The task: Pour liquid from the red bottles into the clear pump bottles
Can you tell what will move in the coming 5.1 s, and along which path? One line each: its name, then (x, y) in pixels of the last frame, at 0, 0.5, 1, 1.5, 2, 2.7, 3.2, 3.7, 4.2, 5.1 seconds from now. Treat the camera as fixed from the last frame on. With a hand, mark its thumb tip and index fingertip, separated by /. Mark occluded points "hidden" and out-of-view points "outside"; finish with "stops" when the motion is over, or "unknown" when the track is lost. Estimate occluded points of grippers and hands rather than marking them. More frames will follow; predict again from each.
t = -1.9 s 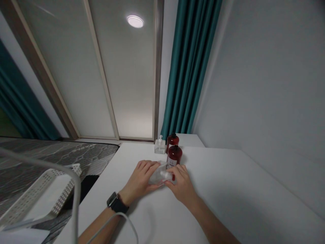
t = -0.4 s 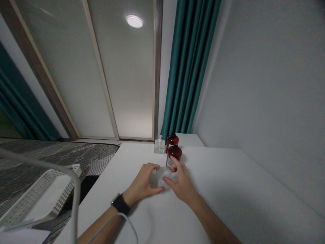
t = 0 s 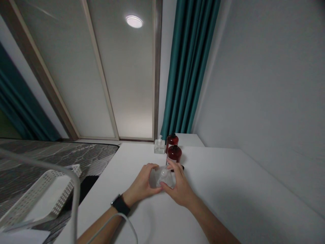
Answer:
white pump head with tube: (166, 174) (165, 172) (166, 173) (175, 167) (175, 166) (177, 164) (190, 168) (191, 167) (191, 164) (191, 164)
right hand: (164, 182)/(167, 160) (169, 177)/(170, 159) (167, 175)/(163, 164) (176, 166)/(174, 156) (177, 164)/(177, 155) (178, 163)/(178, 156) (189, 161)/(187, 156) (188, 165)/(187, 160) (188, 164)/(188, 156) (192, 163)/(188, 157)

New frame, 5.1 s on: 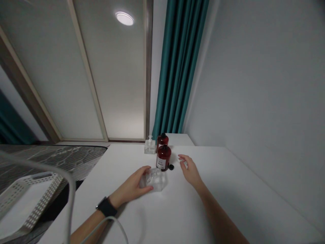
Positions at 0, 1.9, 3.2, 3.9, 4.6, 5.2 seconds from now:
clear square bottle: (154, 180) (144, 173) (145, 174) (145, 174) (146, 174) (148, 177)
red bottle with white label: (164, 158) (160, 169) (163, 173) (163, 172) (163, 173) (166, 177)
left hand: (150, 187)/(151, 168) (142, 179)/(142, 164) (143, 179)/(143, 163) (143, 179)/(143, 164) (148, 182)/(145, 163) (152, 186)/(149, 164)
right hand: (181, 162)/(178, 156) (163, 163)/(162, 155) (171, 162)/(166, 156) (167, 167)/(164, 157) (157, 172)/(165, 156) (160, 178)/(163, 160)

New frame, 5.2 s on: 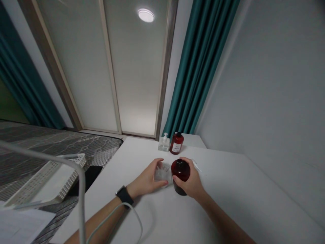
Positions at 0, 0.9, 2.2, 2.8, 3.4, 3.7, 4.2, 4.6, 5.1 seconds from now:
clear square bottle: (162, 174) (171, 185) (173, 185) (174, 187) stops
red bottle with white label: (181, 176) (189, 188) stops
left hand: (167, 183)/(164, 160) (173, 198)/(172, 173) (174, 199)/(173, 177) (175, 200)/(173, 178) stops
right hand: (175, 176)/(179, 159) (188, 200)/(177, 179) (189, 199)/(175, 178) (190, 198)/(176, 179) stops

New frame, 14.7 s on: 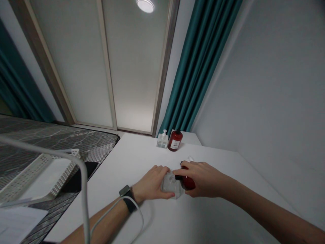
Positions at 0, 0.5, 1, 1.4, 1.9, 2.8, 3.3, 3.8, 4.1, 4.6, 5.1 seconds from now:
left hand: (173, 196)/(170, 177) (173, 197)/(170, 177) (173, 197)/(170, 177) (173, 196)/(170, 177) (173, 198)/(171, 176) (165, 193)/(167, 176) stops

